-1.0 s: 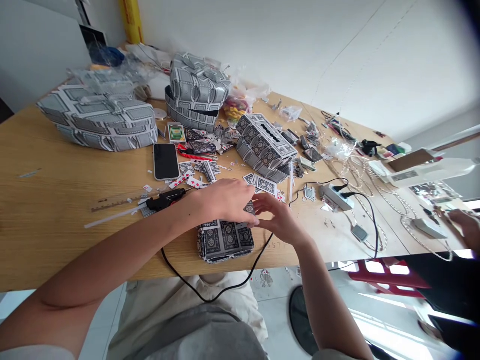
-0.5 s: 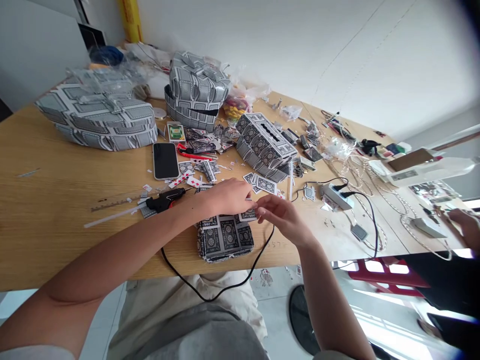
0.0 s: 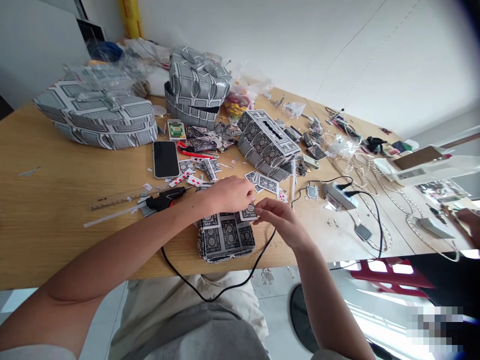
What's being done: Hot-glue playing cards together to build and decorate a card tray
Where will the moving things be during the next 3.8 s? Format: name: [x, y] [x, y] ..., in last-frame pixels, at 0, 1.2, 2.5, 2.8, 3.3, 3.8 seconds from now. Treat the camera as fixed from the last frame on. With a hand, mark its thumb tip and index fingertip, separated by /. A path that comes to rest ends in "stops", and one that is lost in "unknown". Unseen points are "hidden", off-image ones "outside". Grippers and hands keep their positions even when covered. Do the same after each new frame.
right hand: [254, 210]/[255, 214] [253, 210]/[257, 218] [255, 210]/[256, 219] [254, 209]/[255, 220] [252, 210]/[255, 221] [250, 212]/[252, 224]

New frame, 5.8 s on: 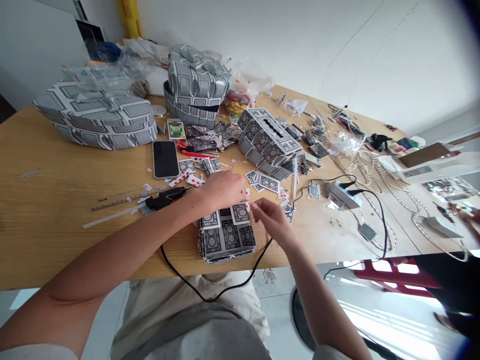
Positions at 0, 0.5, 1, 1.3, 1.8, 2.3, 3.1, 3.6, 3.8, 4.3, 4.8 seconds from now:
black-backed nine of diamonds playing card: [269, 183] [268, 180] [267, 181] [271, 173] [248, 133] [265, 130] [265, 106] [263, 112] stops
left hand: [248, 196]/[237, 195] [246, 168]/[232, 177] [244, 160]/[231, 171] [244, 160]/[233, 167] [249, 160]/[253, 106] [254, 161]/[280, 103] [259, 117]/[253, 105] [252, 119]/[245, 115] [251, 119]/[244, 116] stops
right hand: [251, 203]/[253, 212] [270, 185]/[265, 182] [270, 182]/[268, 182] [276, 173]/[274, 173] [247, 112]/[251, 122] [250, 127]/[247, 123] [270, 106]/[262, 94] [264, 107]/[260, 101] [262, 108]/[261, 101] [262, 109]/[260, 107] [266, 106]/[258, 103]

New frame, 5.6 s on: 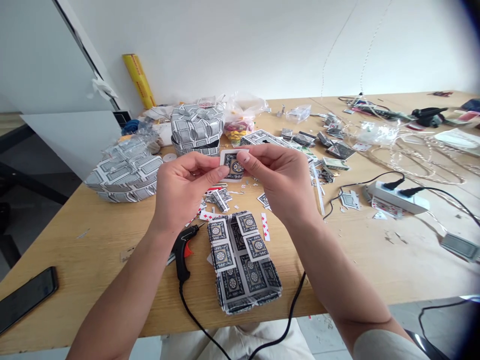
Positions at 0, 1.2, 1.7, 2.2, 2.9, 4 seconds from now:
left hand: [230, 169]/[222, 165] [229, 169]/[220, 165] [226, 166]/[216, 163] [228, 167]/[217, 163] [222, 164]/[211, 160] [231, 170]/[222, 168]
right hand: [235, 153]/[234, 154] [236, 154]/[236, 156] [229, 163]/[237, 156] [229, 160]/[239, 151] [226, 164]/[233, 153] [239, 149]/[247, 176]

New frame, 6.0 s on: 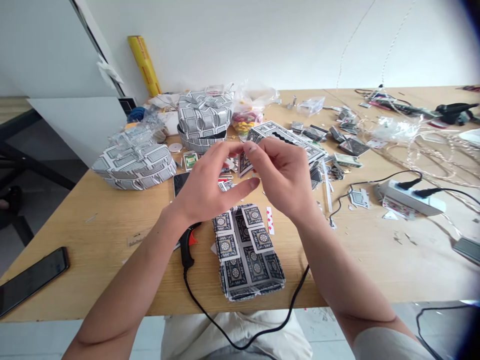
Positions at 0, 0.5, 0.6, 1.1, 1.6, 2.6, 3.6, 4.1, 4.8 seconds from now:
black-backed nine of diamonds playing card: [245, 162] [243, 177] [248, 190] [270, 250] [274, 261] [279, 264] [278, 270] stops
left hand: [256, 184]/[256, 154] [259, 203]/[245, 172] [263, 211]/[249, 185] [283, 267]/[276, 246] [280, 281]/[283, 254] [279, 289]/[285, 256] [291, 256]/[280, 257] [288, 244]/[279, 247] [285, 247]/[277, 247]
right hand: [245, 142]/[264, 175] [243, 199]/[262, 176] [256, 212]/[270, 190] [283, 263]/[281, 244] [282, 283]/[284, 255] [287, 283]/[290, 258] [290, 264]/[289, 263] [286, 263]/[288, 264] [284, 266]/[288, 270]

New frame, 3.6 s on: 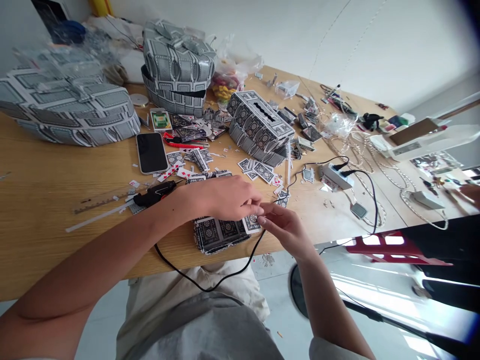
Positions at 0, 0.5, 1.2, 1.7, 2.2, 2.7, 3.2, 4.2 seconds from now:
black-backed nine of diamonds playing card: [252, 222] [250, 221] [248, 223] [244, 224] stops
black-backed diamonds playing card: [264, 172] [264, 172] [264, 172] [264, 172] [264, 172] [264, 172] [263, 170] [241, 101]
left hand: [262, 212]/[251, 215] [259, 204]/[250, 208] [256, 207]/[248, 209] [252, 208]/[245, 209] [250, 208]/[242, 200] [249, 202]/[240, 199] [233, 166]/[220, 171] [240, 145]/[245, 77]
right hand: [260, 219]/[258, 219] [256, 219]/[256, 221] [254, 222]/[255, 226] [251, 223]/[252, 224] [248, 223]/[251, 221] [251, 218]/[248, 213] [260, 178]/[260, 177] [251, 82]/[245, 96]

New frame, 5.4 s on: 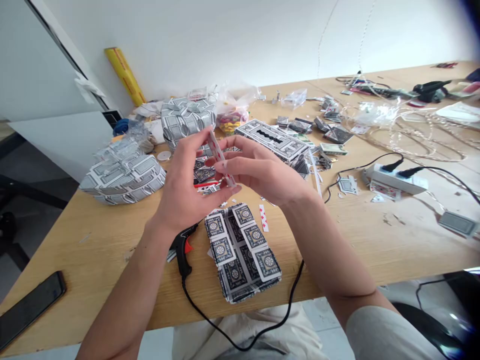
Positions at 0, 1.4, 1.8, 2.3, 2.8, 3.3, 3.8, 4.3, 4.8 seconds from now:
black-backed diamonds playing card: [223, 160] [208, 152] [211, 155] [214, 157] stops
left hand: [239, 188]/[220, 128] [214, 159]/[207, 150] [214, 158]/[206, 155] stops
right hand: [214, 162]/[216, 151] [208, 157]/[209, 139] [209, 155]/[212, 146] [210, 154]/[213, 145] [211, 151]/[214, 144] [211, 154]/[216, 146] [216, 143]/[217, 146] [213, 143]/[218, 147] [212, 143]/[219, 151]

